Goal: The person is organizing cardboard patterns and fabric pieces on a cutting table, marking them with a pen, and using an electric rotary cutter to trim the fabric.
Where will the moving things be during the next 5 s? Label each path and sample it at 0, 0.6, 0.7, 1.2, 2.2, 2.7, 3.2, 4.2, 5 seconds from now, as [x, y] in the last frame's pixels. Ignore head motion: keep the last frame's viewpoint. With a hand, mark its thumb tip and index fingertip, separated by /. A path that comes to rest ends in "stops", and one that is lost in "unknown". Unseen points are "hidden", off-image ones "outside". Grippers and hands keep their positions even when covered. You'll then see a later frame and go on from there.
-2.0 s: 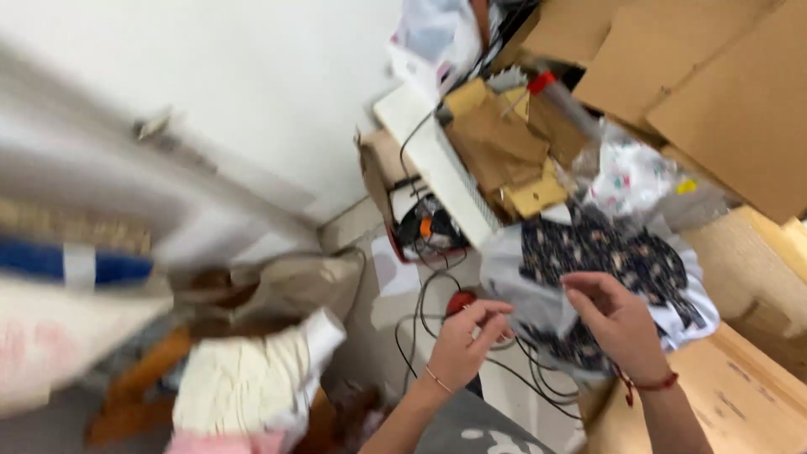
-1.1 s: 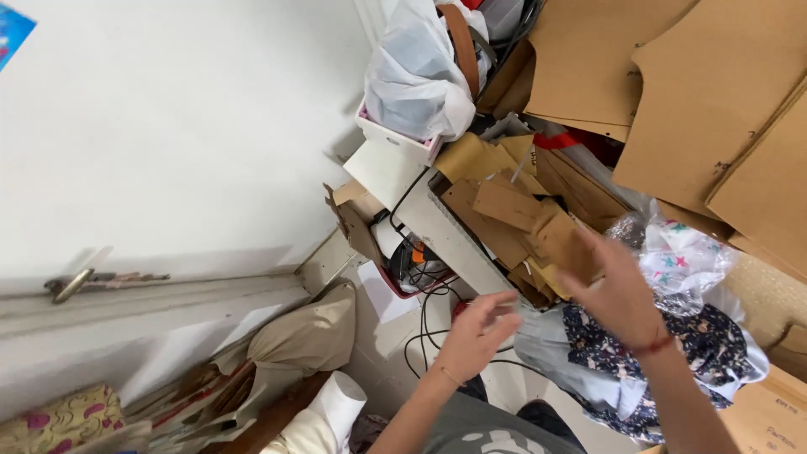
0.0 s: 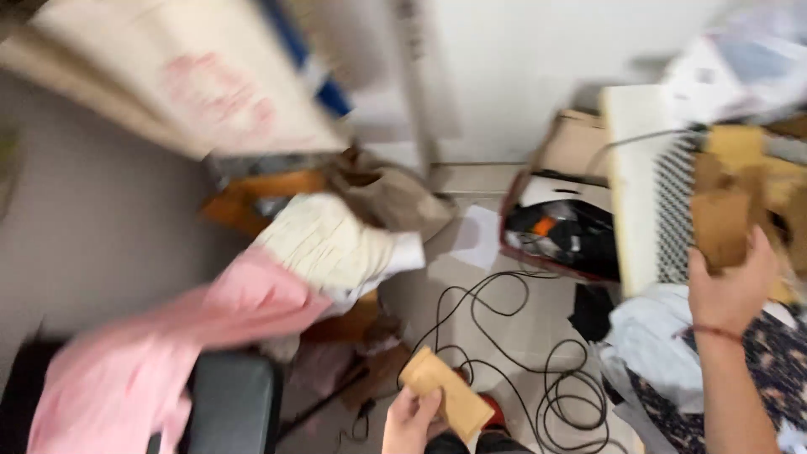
small rectangular cardboard pattern: [445, 392] outside outside outside outside stops
small rectangular cardboard pattern: [721, 227] outside outside outside outside stops
left hand: [434, 393]/[435, 387] outside outside outside outside outside outside outside outside
right hand: [697, 255]/[744, 235] outside outside outside outside outside unknown

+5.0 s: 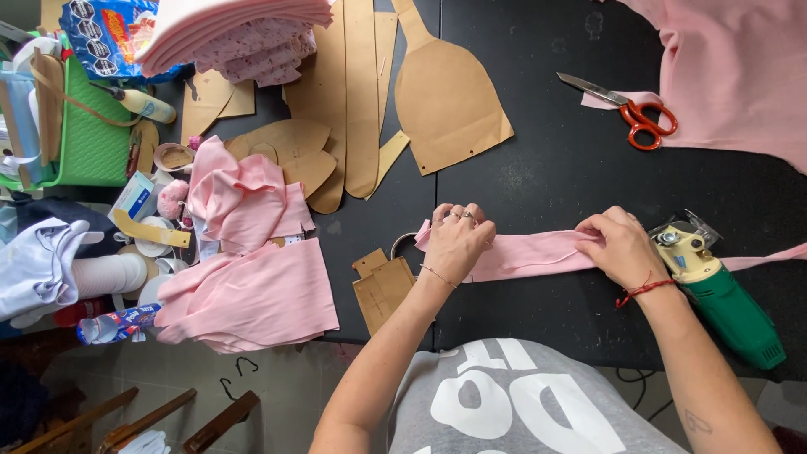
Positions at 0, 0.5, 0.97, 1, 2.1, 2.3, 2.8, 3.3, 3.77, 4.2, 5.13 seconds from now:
pointed pink fabric scrap: [530, 252] [533, 249] [554, 218] [560, 207] [641, 292] [556, 258] [518, 218] [527, 230] [528, 232] [526, 238] [527, 255]
left hand: [483, 233]/[481, 243] [492, 246]/[495, 256] [488, 207]/[489, 205] [488, 198]/[490, 197] [527, 344]/[525, 341] [487, 302]/[487, 311] [522, 327]/[539, 323] [485, 282]/[490, 257] [466, 282]/[469, 267] [447, 290]/[458, 290] [478, 316]/[474, 310]
right hand: [580, 246]/[579, 234] [579, 248]/[575, 219] [640, 212]/[619, 206] [651, 203]/[633, 198] [707, 192]/[707, 188] [576, 179]/[582, 178] [540, 164]/[551, 170] [551, 300]/[555, 291] [545, 316]/[548, 304] [558, 313]/[558, 307] [571, 325]/[564, 317]

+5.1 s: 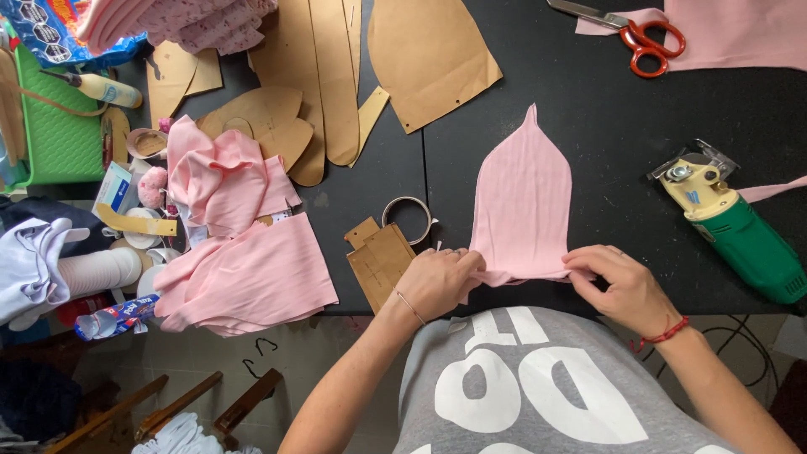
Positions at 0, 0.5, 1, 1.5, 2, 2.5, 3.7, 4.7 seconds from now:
small rectangular cardboard pattern: [390, 261] [390, 261] [390, 261] [390, 261] [390, 261] [390, 261] [411, 220] [407, 191]
small rectangular cardboard pattern: [387, 262] [387, 262] [387, 262] [387, 262] [387, 262] [387, 262] [412, 221] [400, 190]
pointed pink fabric scrap: [522, 206] [527, 190] [526, 185] [525, 179] [522, 175] [518, 183] [506, 184] [506, 184]
blue pen with white cap: hidden hidden hidden hidden hidden hidden [430, 208] [590, 182]
long rectangular cardboard template: [364, 236] [364, 236] [364, 236] [364, 236] [364, 236] [364, 236] [364, 236] [367, 276]
narrow cardboard pattern with writing: [369, 279] [369, 279] [369, 279] [369, 279] [369, 279] [369, 279] [369, 277] [364, 188]
left hand: [476, 276]/[471, 270] [474, 205]/[479, 183] [474, 196]/[476, 176] [509, 220]/[505, 224] [562, 239]/[563, 201] [556, 263]/[558, 221] [385, 293]/[342, 269] [353, 258]/[348, 262]
right hand: [574, 275]/[566, 267] [577, 214]/[576, 203] [575, 209]/[576, 198] [593, 203]/[604, 182] outside unknown

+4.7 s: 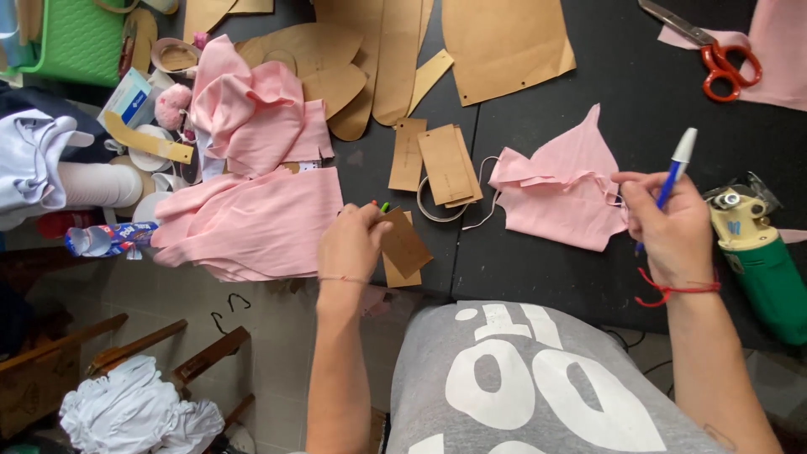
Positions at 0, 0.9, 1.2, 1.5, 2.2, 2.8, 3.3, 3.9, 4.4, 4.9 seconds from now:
blue pen with white cap: [666, 189] [621, 197] [626, 204] [636, 198] [556, 189] [601, 184] [671, 216] [695, 217] [693, 226] [688, 228]
long rectangular cardboard template: [402, 242] [570, 220] [572, 226] [573, 225] [564, 226] [564, 226] [570, 225] [570, 221] [571, 222] [564, 222]
left hand: [392, 220]/[385, 224] [524, 248]/[540, 237] [586, 255]/[595, 228] [595, 266]/[596, 230] [601, 274]/[592, 239] [601, 274]/[597, 235] [604, 272]/[602, 233] [603, 243]/[593, 227] [588, 237]/[592, 230] [581, 245]/[595, 228]
right hand: [623, 186]/[635, 193] [599, 217]/[606, 212] [600, 219]/[607, 212] [626, 201]/[629, 204] [535, 214]/[532, 208] [565, 193]/[565, 187] [640, 213]/[638, 206] [663, 208]/[663, 205] [665, 212]/[659, 201] [661, 216]/[655, 203]

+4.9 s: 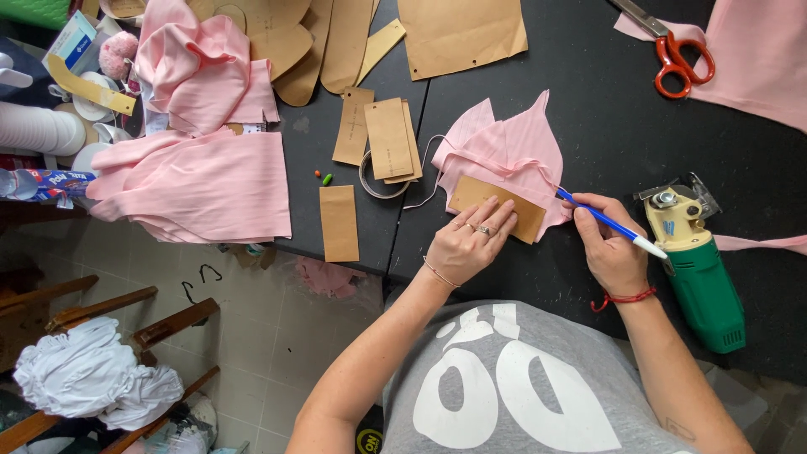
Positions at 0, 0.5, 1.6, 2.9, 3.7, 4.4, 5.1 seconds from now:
blue pen with white cap: [612, 223] [613, 228] [546, 263] [595, 245] stops
long rectangular cardboard template: [497, 209] [496, 200] [323, 146] stops
green electric rotary cutter: [697, 265] [697, 265] [697, 265] [494, 323] [444, 279] [454, 241] [503, 340]
left hand: [504, 232]/[518, 215] [502, 221]/[518, 205] [504, 225]/[525, 209] [420, 192]/[410, 205] [412, 195]/[413, 196] [413, 198]/[408, 203] [444, 219]/[462, 214]
right hand: [578, 206]/[575, 193] [575, 210]/[579, 199] [532, 242]/[533, 234] [470, 312]/[491, 307] [406, 254]/[453, 267] [410, 214]/[460, 226] [477, 320]/[503, 323]

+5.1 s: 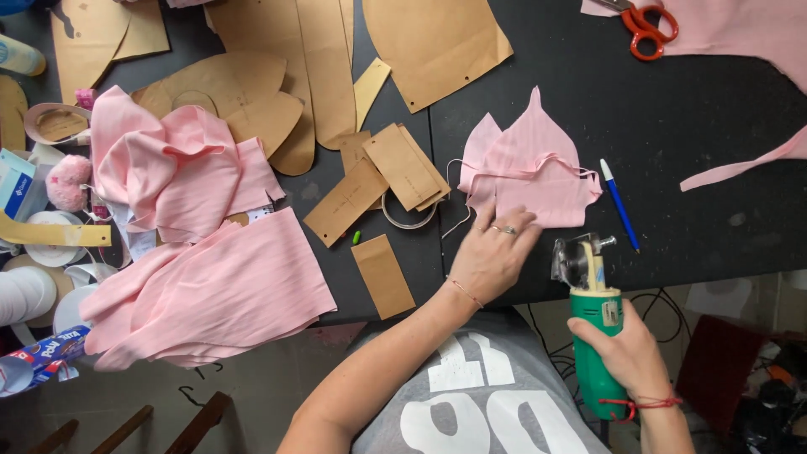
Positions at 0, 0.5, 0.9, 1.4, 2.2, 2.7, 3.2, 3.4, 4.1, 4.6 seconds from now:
green electric rotary cutter: [598, 328] [614, 292] [612, 266] [653, 250] [652, 184] [627, 181] [594, 187] [582, 189] [718, 222] [754, 181]
left hand: [516, 237]/[532, 226] [553, 258]/[565, 222] [551, 257]/[563, 221] [554, 253]/[560, 239] [570, 255]/[575, 224] [572, 255]/[575, 223] [572, 256]/[575, 224] [572, 256]/[575, 223] [563, 247]/[564, 239] [575, 225]/[570, 212]
right hand: [574, 320]/[590, 312] [584, 283]/[604, 277] [584, 261]/[603, 252] [628, 256]/[631, 222] [660, 202]/[637, 168] [636, 200]/[614, 166] [601, 207]/[588, 170] [599, 210]/[576, 171] [679, 240]/[673, 191] [690, 200]/[738, 156]

